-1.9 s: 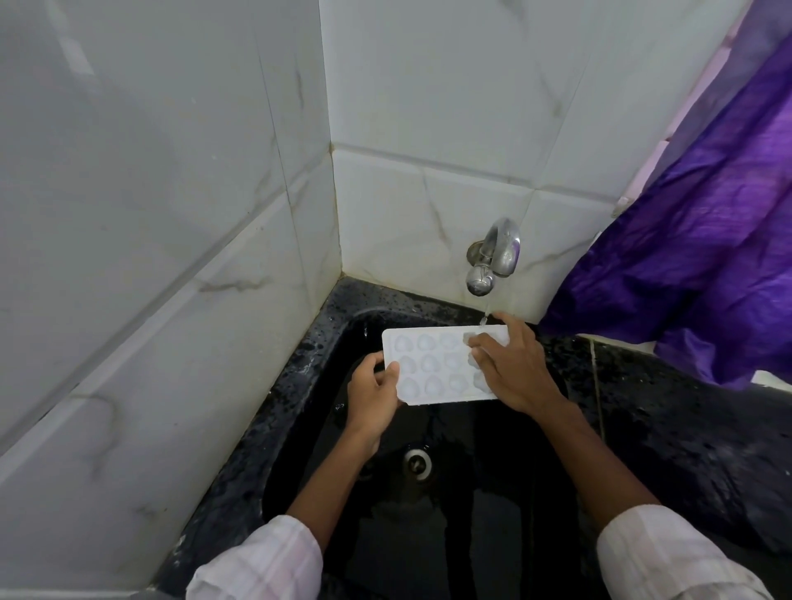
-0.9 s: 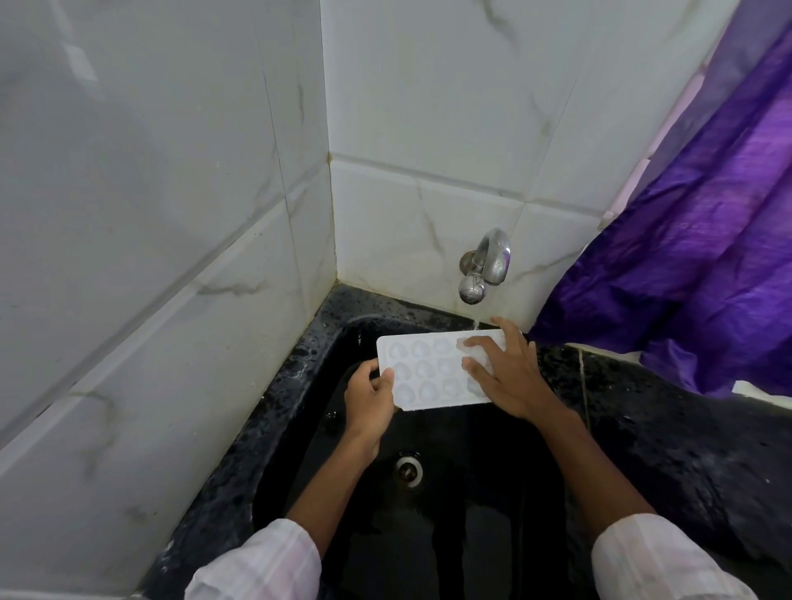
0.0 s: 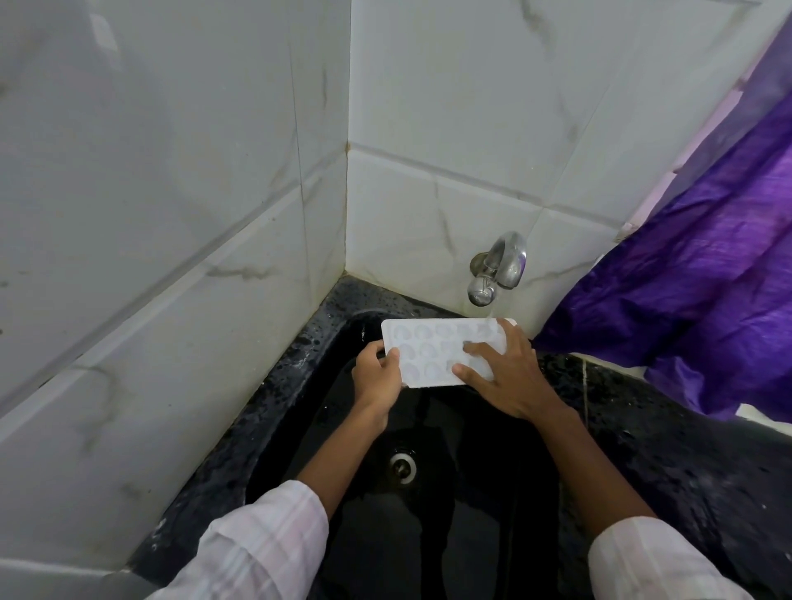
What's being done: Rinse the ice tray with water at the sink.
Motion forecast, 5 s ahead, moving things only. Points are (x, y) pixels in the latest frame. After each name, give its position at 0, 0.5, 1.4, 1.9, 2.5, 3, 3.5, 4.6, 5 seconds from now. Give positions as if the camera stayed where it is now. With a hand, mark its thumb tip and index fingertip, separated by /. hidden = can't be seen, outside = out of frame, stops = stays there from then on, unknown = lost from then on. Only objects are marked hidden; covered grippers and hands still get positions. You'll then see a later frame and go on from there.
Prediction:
white plastic ice tray: (453, 351) (453, 354) (457, 356) (451, 346) (444, 341) (443, 342) (445, 341) (425, 402) (444, 381)
left hand: (391, 349)/(396, 345) (390, 351)/(394, 345) (393, 356)/(394, 348) (392, 350)/(394, 346) (389, 347)/(387, 341) (385, 348)/(380, 341) (385, 346)/(380, 338) (370, 377)/(380, 362) (358, 372)/(369, 360)
right hand: (460, 366)/(465, 347) (461, 365)/(464, 351) (467, 358)/(467, 357) (465, 369)/(483, 344) (457, 371)/(467, 352) (455, 384)/(464, 348) (452, 392)/(465, 348) (472, 424)/(480, 424) (516, 410)/(517, 406)

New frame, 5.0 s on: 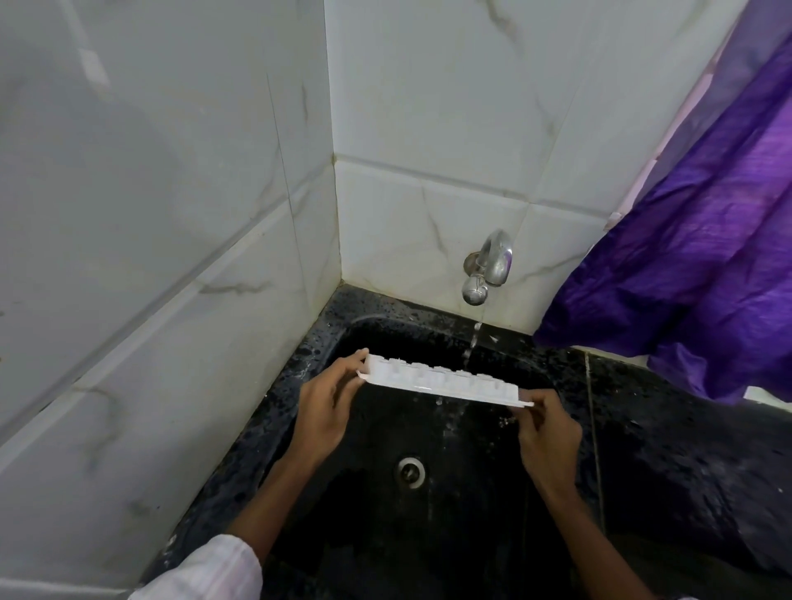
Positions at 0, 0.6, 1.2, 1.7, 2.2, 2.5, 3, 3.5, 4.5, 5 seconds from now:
white plastic ice tray: (442, 382) (431, 433) (461, 404) (430, 377) (420, 375) (419, 377) (419, 380) (418, 385) (409, 362) (412, 364)
left hand: (356, 378)/(366, 365) (392, 383)/(403, 378) (389, 409)/(391, 403) (363, 378)/(376, 374) (356, 373)/(370, 368) (354, 373)/(368, 369) (355, 376)/(368, 372) (352, 380)/(367, 377) (349, 369)/(361, 367) (352, 369)/(363, 365)
right hand: (516, 406)/(516, 402) (448, 452)/(479, 404) (482, 400)/(480, 394) (499, 366)/(529, 353) (463, 356)/(468, 344) (461, 360)/(469, 348) (460, 364)/(469, 349) (457, 369)/(466, 355) (459, 358)/(465, 345) (458, 357)/(466, 343)

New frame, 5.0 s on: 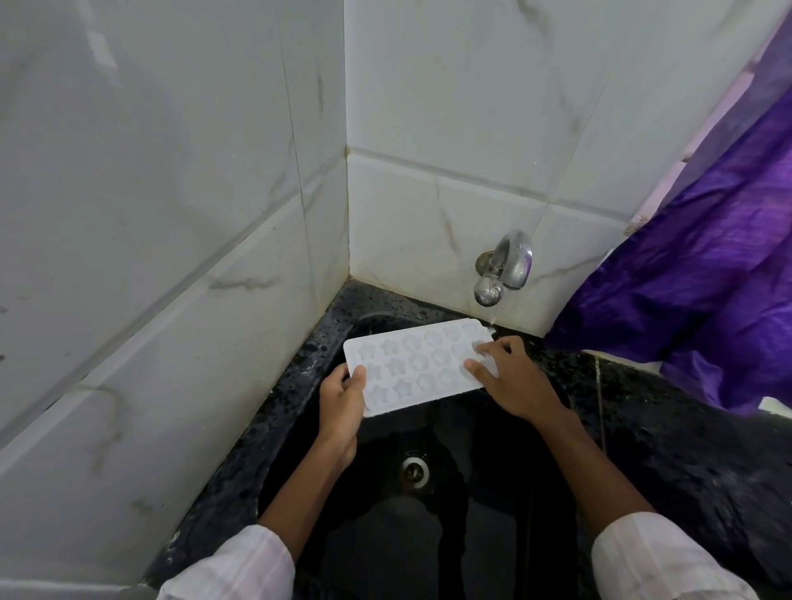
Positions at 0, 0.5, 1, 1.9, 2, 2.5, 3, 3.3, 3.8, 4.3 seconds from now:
white plastic ice tray: (422, 365) (422, 368) (421, 370) (421, 356) (421, 356) (419, 357) (421, 358) (417, 365) (417, 401) (433, 387)
left hand: (361, 369)/(373, 365) (360, 372)/(372, 368) (357, 374)/(371, 369) (357, 362)/(371, 359) (356, 363)/(371, 359) (352, 363)/(365, 357) (352, 362)/(366, 358) (348, 366)/(361, 361) (352, 392)/(361, 382) (357, 387)/(367, 376)
right hand: (470, 360)/(477, 345) (469, 364)/(476, 346) (469, 365)/(475, 346) (474, 369)/(483, 356) (474, 372)/(480, 357) (470, 381)/(479, 359) (468, 393)/(478, 358) (475, 369)/(497, 341) (490, 403)/(490, 409) (507, 399)/(509, 397)

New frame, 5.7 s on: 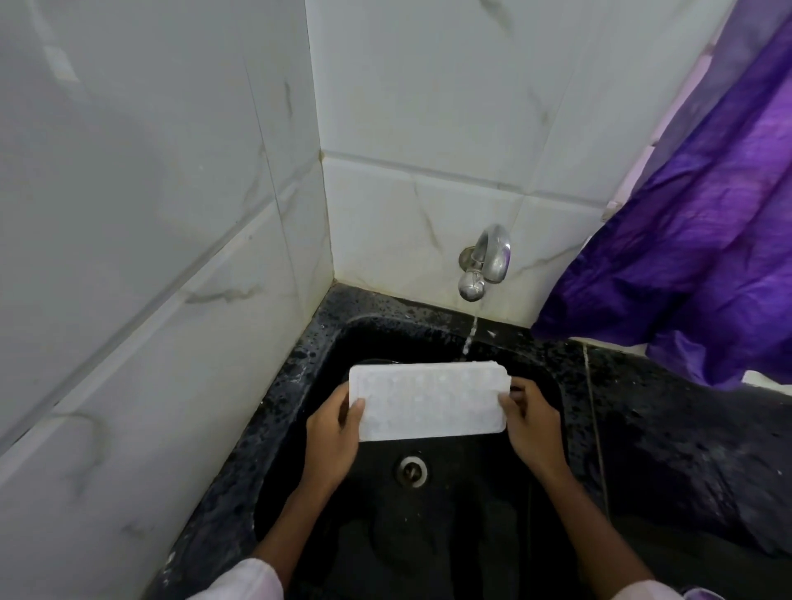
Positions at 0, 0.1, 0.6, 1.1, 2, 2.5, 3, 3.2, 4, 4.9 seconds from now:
white plastic ice tray: (429, 400) (430, 395) (431, 369) (433, 370) (431, 373) (430, 370) (427, 366) (426, 365) (429, 358) (431, 358)
left hand: (360, 398)/(363, 380) (363, 390)/(366, 372) (369, 364)/(385, 365) (368, 364)/(384, 360) (365, 367)/(377, 361) (364, 365)/(379, 361) (359, 361)/(374, 360) (358, 362)/(374, 360) (364, 354)/(375, 352) (366, 355)/(376, 349)
right hand: (503, 395)/(502, 384) (503, 387)/(508, 369) (483, 356)/(473, 345) (473, 354)/(463, 338) (470, 359)/(462, 343) (469, 354)/(462, 336) (458, 364)/(460, 357) (457, 363)/(455, 356) (464, 359)/(463, 350) (465, 354)/(462, 345)

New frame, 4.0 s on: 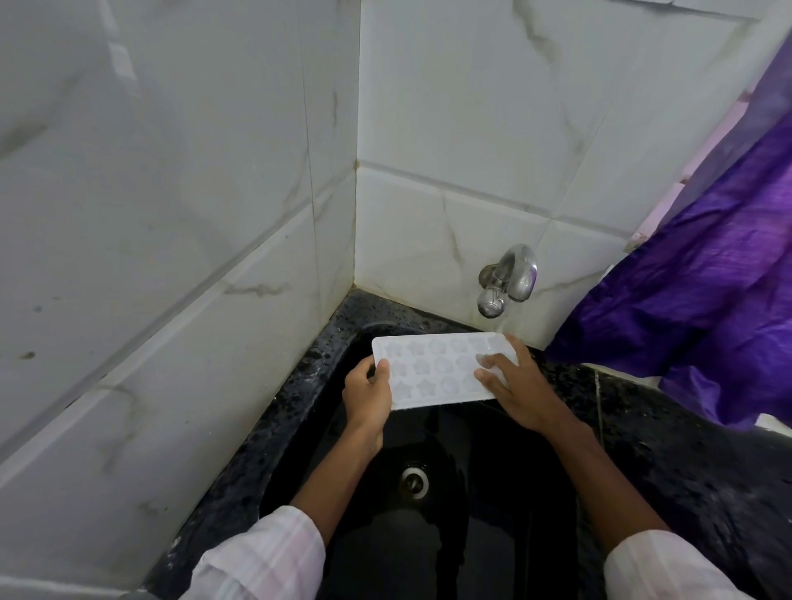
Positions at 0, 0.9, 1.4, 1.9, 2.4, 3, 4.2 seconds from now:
white plastic ice tray: (445, 369) (447, 368) (443, 370) (446, 366) (445, 354) (440, 356) (433, 412)
left hand: (382, 359)/(395, 358) (384, 359)/(395, 354) (380, 361)/(389, 356) (382, 358)/(392, 354) (380, 350)/(391, 348) (374, 354)/(382, 352) (364, 402)/(370, 393)
right hand: (480, 373)/(479, 364) (481, 368)/(478, 359) (477, 371)/(474, 361) (477, 372)/(479, 356) (475, 388)/(487, 363) (466, 392)/(477, 362) (502, 411)/(500, 407)

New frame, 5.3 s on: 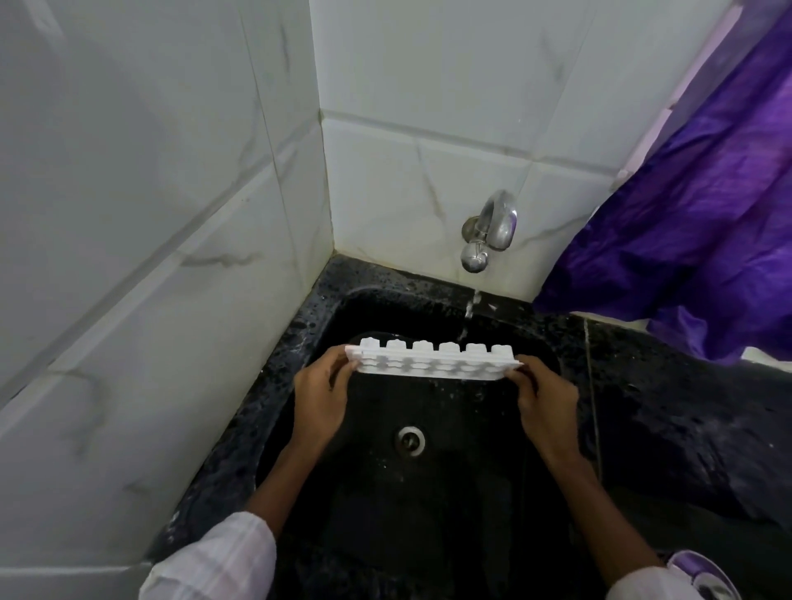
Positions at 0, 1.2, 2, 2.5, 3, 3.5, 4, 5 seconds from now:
white plastic ice tray: (433, 360) (456, 339) (445, 334) (447, 336) (446, 336) (449, 321) stops
left hand: (351, 360)/(358, 350) (392, 321)/(399, 312) (384, 321)/(389, 312) (387, 322)/(390, 312) (385, 322)/(389, 312) (384, 314)/(389, 306) (387, 311)/(395, 305) (384, 318)/(390, 310)
right hand: (515, 371)/(511, 363) (529, 338)/(536, 328) (474, 320)/(463, 315) (477, 325)/(468, 317) (479, 330)/(469, 320) (488, 325)/(474, 318) (476, 324)/(468, 323) (467, 323)/(469, 323)

